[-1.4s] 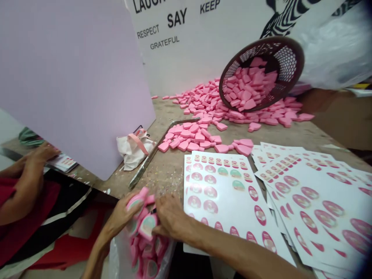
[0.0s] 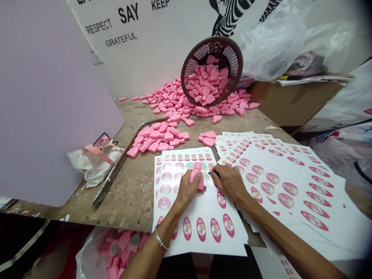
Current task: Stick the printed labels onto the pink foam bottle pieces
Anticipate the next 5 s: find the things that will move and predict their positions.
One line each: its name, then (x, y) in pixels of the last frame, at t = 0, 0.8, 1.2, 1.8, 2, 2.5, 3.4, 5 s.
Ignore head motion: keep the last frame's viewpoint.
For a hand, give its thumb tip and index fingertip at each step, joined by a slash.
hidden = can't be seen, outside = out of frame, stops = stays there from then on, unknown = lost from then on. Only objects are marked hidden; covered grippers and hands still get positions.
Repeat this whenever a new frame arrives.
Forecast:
pink foam bottle: (197, 177) (195, 182) (194, 181) (191, 184) (191, 185) (195, 185) (132, 177) (132, 177)
pink foam bottle: (208, 141) (208, 141) (208, 141) (208, 141) (208, 141) (208, 141) (194, 161) hidden
small black pick tool: (214, 173) (215, 178) (216, 179) (214, 186) (214, 187) (208, 179) (205, 159) (211, 168)
left hand: (203, 171)/(200, 174) (199, 175)/(198, 180) (197, 174)/(197, 178) (178, 173)/(198, 176) (178, 173)/(197, 176) (189, 180)/(196, 181) (190, 167)/(191, 167) unknown
right hand: (213, 172)/(213, 173) (211, 177)/(212, 178) (208, 178)/(213, 179) (202, 183)/(200, 180) (201, 183)/(200, 180) (191, 187)/(199, 169) (196, 165)/(199, 159) (206, 167)/(210, 169)

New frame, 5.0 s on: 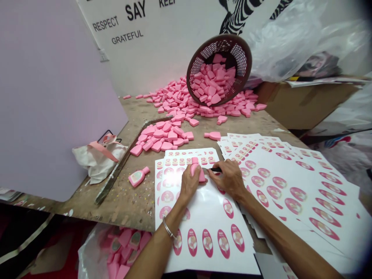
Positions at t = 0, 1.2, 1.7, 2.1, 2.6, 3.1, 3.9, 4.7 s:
pink foam bottle: hidden (196, 179) (170, 188) (130, 196) stops
pink foam bottle: (213, 136) (213, 136) (213, 136) (211, 134) (183, 176) (185, 179) (185, 180) (183, 181)
small black pick tool: (216, 170) (214, 176) (218, 149) (215, 131) (207, 164) (202, 173) (202, 170) (199, 173)
right hand: (210, 168)/(215, 170) (203, 176)/(206, 167) (209, 152)/(213, 146) (209, 138)/(214, 133) (201, 166)/(202, 165) (200, 171)/(201, 173) (197, 170)/(200, 170) (196, 173)/(198, 174)

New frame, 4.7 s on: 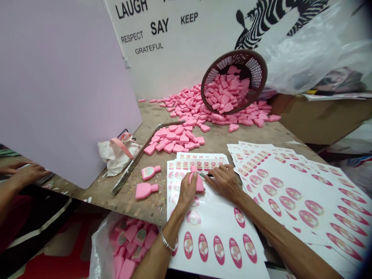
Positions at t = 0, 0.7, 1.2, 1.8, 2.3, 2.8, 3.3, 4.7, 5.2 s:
pink foam bottle: (145, 190) (145, 190) (145, 190) (145, 190) (145, 190) (145, 190) (145, 199) hidden hidden
pink foam bottle: (196, 181) (197, 180) (196, 183) (195, 185) (195, 184) (185, 188) hidden hidden hidden
small black pick tool: (210, 176) (213, 174) (214, 180) (212, 181) (212, 171) (205, 181) (204, 176) (238, 191) (236, 186)
printed label sheet: (210, 210) (210, 210) (210, 210) (210, 210) (210, 210) (210, 210) (210, 210) (206, 197) (238, 198)
left hand: (197, 171)/(199, 177) (198, 170)/(200, 176) (183, 169)/(201, 175) (183, 170)/(202, 176) (198, 178)/(202, 179) (181, 179)/(186, 180) (146, 201)/(149, 194) (177, 185)/(177, 178) (154, 152)/(152, 148)
right hand: (207, 175)/(210, 176) (208, 173)/(210, 173) (204, 179)/(201, 175) (203, 181)/(200, 177) (204, 175)/(212, 164) (191, 192)/(200, 172) (196, 178)/(197, 174) (238, 189)/(235, 188) unknown

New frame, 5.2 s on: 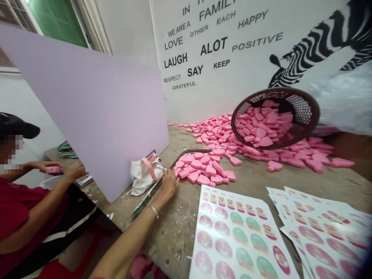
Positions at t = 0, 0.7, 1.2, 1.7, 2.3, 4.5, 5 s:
pink foam bottle: hidden (209, 221) (233, 278) outside outside outside outside
small black pick tool: (292, 261) (285, 246) outside outside outside outside outside
left hand: (178, 178)/(176, 173) (215, 219)/(211, 219) (244, 272)/(240, 271) (246, 277)/(243, 274) (244, 276)/(242, 275) (210, 252)/(235, 260) (230, 271)/(234, 270)

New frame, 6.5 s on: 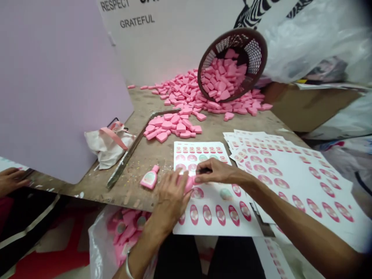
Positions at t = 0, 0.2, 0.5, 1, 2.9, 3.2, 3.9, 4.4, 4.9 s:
pink foam bottle: (188, 184) (193, 196) (212, 199) (219, 199) (211, 193) (214, 197) (150, 173) (147, 172) (147, 171)
pink foam bottle: hidden hidden hidden hidden hidden hidden (164, 137) (163, 156) (202, 204)
small black pick tool: (204, 170) (234, 174) (245, 190) (245, 195) (239, 193) (227, 186) (169, 134) (174, 148) (249, 183)
left hand: (190, 187)/(189, 171) (206, 192)/(205, 190) (228, 194)/(224, 195) (231, 192)/(229, 194) (222, 190)/(219, 190) (211, 194)/(210, 190) (151, 177)/(148, 169) (145, 171)/(144, 164) (206, 194)/(210, 202)
right hand: (196, 177)/(202, 180) (231, 175)/(226, 178) (240, 190)/(240, 189) (239, 192)/(240, 194) (228, 195)/(232, 186) (211, 194)/(218, 174) (172, 135)/(167, 132) (177, 152)/(172, 150) (242, 181)/(243, 187)

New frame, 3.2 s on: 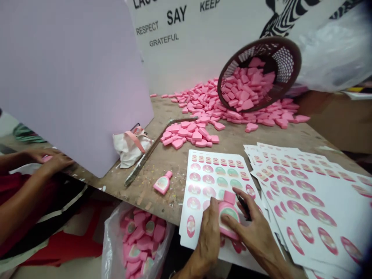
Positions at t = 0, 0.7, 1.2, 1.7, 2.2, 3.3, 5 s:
pink foam bottle: (228, 215) (163, 178) (160, 176) stops
pink foam bottle: hidden (179, 144) (177, 163) (213, 219) (234, 202) (233, 201) (226, 213)
small black pick tool: (243, 205) (184, 142) (188, 156) (271, 206) (257, 200) (263, 203) (247, 191)
left hand: (224, 210)/(224, 206) (164, 182)/(161, 174) (159, 175)/(158, 168) (218, 209)/(223, 218) (243, 196)/(239, 199) (239, 194)/(237, 195) (219, 201)/(226, 209)
right hand: (224, 210)/(233, 189) (187, 143)/(182, 139) (190, 161)/(186, 158) (262, 202)/(264, 210) (252, 197)/(254, 200) (249, 197)/(255, 201) (230, 198)/(239, 180)

